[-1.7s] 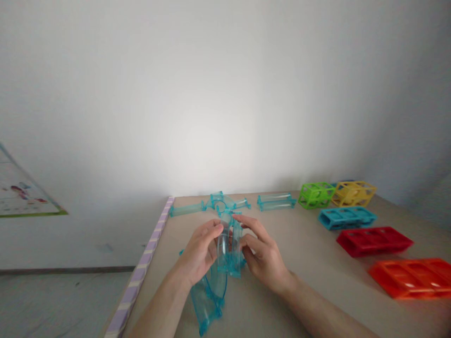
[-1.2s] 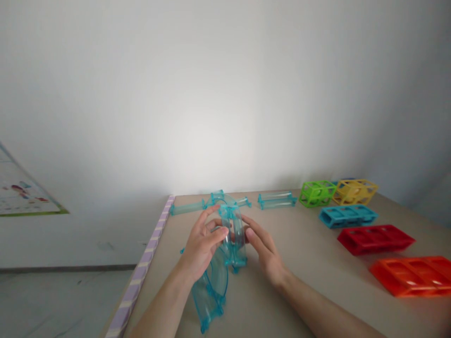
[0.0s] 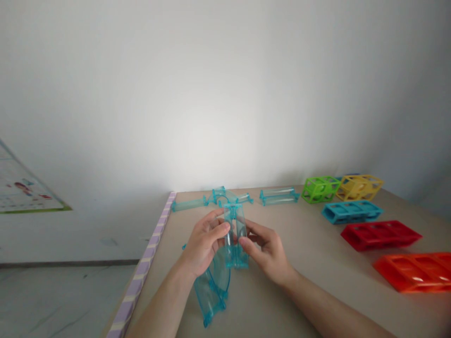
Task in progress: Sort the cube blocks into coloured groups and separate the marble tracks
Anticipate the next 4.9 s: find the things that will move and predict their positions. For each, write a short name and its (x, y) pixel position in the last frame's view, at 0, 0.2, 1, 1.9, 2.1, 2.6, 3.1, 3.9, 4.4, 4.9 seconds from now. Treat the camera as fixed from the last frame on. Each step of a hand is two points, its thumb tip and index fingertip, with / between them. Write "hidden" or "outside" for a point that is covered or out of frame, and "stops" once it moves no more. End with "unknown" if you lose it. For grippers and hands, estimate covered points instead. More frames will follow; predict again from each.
clear blue curved track tube: (236, 236) (236, 236) (237, 235) (229, 237) (229, 234) (230, 234) (229, 221) (282, 218) (283, 212) (293, 211)
left hand: (230, 225)/(230, 210) (230, 224)/(230, 209) (230, 225)/(229, 211) (225, 218)/(228, 214) (221, 215)/(225, 213) (218, 215)/(221, 213) (206, 208)/(209, 206) (218, 221)/(225, 214) (211, 219)/(216, 212) (209, 219)/(215, 213)
right hand: (240, 238)/(234, 220) (240, 238)/(233, 224) (239, 241)/(233, 229) (236, 254)/(233, 226) (237, 250)/(238, 221) (242, 239)/(243, 218) (257, 220)/(250, 209) (293, 205)/(285, 209) (271, 215)/(272, 203) (283, 213)/(283, 204)

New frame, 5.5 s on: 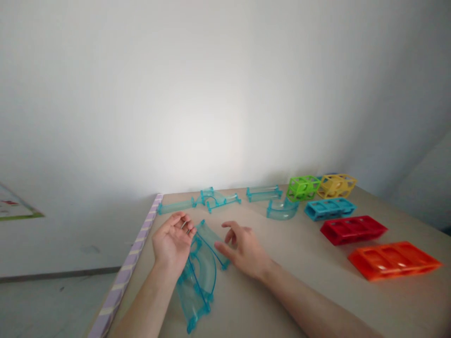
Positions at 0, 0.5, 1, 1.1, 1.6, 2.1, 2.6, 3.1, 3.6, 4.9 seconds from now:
clear blue curved track half: (206, 269) (206, 269) (205, 276) (206, 273) (217, 233) (221, 250) (218, 266) (220, 243) (220, 232) (220, 242)
clear blue curved track half: (194, 260) (194, 260) (194, 260) (194, 260) (190, 257) (188, 255) (186, 225) (210, 251) (206, 246) (205, 252)
left hand: (180, 217)/(181, 216) (185, 217)/(185, 219) (198, 229)/(199, 229) (205, 231)/(201, 234) (200, 225)/(201, 231) (198, 238)/(192, 241) (195, 210)/(194, 213) (212, 225)/(210, 207) (206, 220)/(206, 206) (213, 223)/(212, 217)
right hand: (219, 241)/(222, 227) (226, 235)/(222, 229) (217, 277)/(202, 267) (216, 272)/(210, 268) (217, 242)/(217, 246) (225, 245)/(216, 258) (219, 253)/(217, 273) (220, 244)/(219, 247) (221, 243)/(223, 244) (221, 254)/(209, 242)

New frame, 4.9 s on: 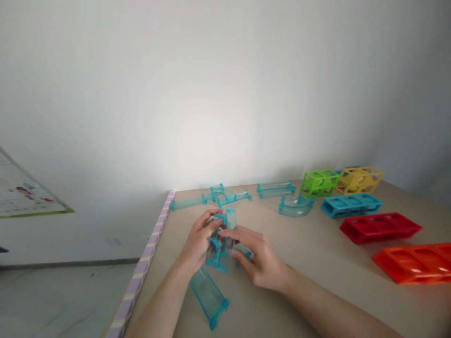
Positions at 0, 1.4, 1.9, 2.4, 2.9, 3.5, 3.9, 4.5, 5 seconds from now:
clear blue curved track half: (231, 237) (239, 242) (228, 228) (224, 229) (224, 229) (228, 245) stops
clear blue curved track half: (216, 244) (229, 239) (219, 227) (217, 229) (217, 229) (220, 246) stops
left hand: (224, 219)/(223, 213) (227, 222)/(228, 211) (211, 209)/(209, 207) (212, 210)/(210, 209) (213, 210)/(211, 210) (220, 216)/(220, 219) (220, 214)/(219, 217) stops
right hand: (233, 249)/(220, 237) (237, 222)/(240, 242) (241, 224)/(240, 235) (230, 241)/(233, 247) (230, 242)/(232, 245) (222, 272)/(219, 239) stops

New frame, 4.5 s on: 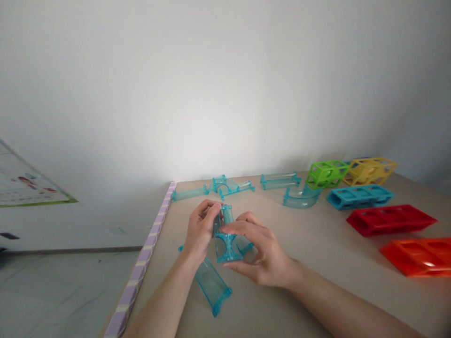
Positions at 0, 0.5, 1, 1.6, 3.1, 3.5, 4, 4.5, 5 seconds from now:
clear blue curved track half: (231, 237) (231, 236) (228, 234) (240, 215) (316, 220) (314, 216) (318, 220) (315, 217) (315, 217)
clear blue curved track half: (223, 238) (223, 237) (221, 234) (232, 216) (315, 223) (313, 220) (317, 223) (314, 221) (314, 221)
left hand: (221, 203)/(223, 208) (224, 205)/(222, 204) (220, 203)/(218, 201) (234, 222)/(229, 210) (216, 212)/(219, 210) (216, 213)/(218, 212) (216, 213)/(219, 213) (208, 208)/(210, 206) (201, 211)/(205, 206)
right hand: (227, 267)/(223, 231) (227, 266)/(223, 231) (228, 262)/(223, 231) (243, 222)/(242, 201) (281, 209)/(289, 189) (283, 204)/(293, 187) (287, 206)/(300, 190) (234, 236)/(235, 210) (217, 331)/(194, 282)

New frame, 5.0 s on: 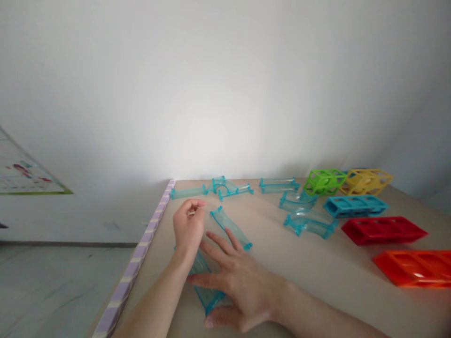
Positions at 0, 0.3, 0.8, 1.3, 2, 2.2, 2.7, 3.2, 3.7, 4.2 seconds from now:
clear blue wavy track half: (203, 278) (206, 263) (217, 232) (219, 228) (218, 227) (223, 230) (222, 227) (227, 231) (224, 229) (223, 229)
clear blue wavy track half: (231, 229) (231, 229) (231, 229) (239, 220) (236, 226) (239, 224) (245, 227) stops
left hand: (200, 210)/(204, 206) (196, 209)/(198, 204) (205, 215)/(203, 205) (216, 223)/(212, 209) (226, 212)/(224, 213) (230, 215)/(226, 216) (230, 215)/(224, 219) (232, 218)/(228, 221) (229, 215)/(223, 220) (227, 215)/(222, 220)
right hand: (210, 331)/(190, 281) (210, 293)/(203, 263) (220, 251)/(217, 234) (240, 227)/(241, 213) (235, 222)/(232, 215) (239, 219)/(237, 224) (241, 217)/(240, 222) (240, 217)/(238, 216) (242, 218)/(240, 216) (239, 222)/(236, 219)

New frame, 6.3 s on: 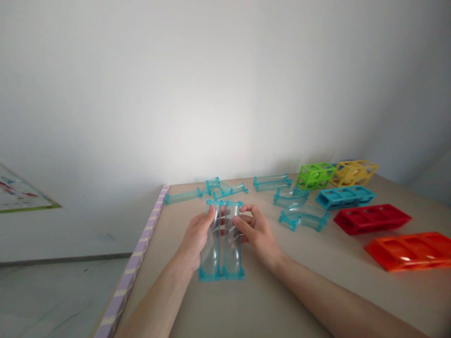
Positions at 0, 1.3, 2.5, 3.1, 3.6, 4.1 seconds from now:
clear blue wavy track half: (211, 241) (223, 258) (215, 264) (238, 242) (237, 234) (237, 234)
clear blue wavy track half: (233, 240) (239, 251) (247, 249) (230, 224) (229, 231) (221, 233)
left hand: (215, 205)/(227, 210) (224, 214)/(222, 214) (221, 225)/(222, 230) (208, 224)/(211, 222) (227, 236)/(234, 242) (203, 203)/(203, 195)
right hand: (235, 215)/(242, 212) (230, 224)/(227, 219) (225, 286)/(213, 263) (237, 245)/(219, 238) (237, 190)/(232, 184) (230, 196)/(226, 192)

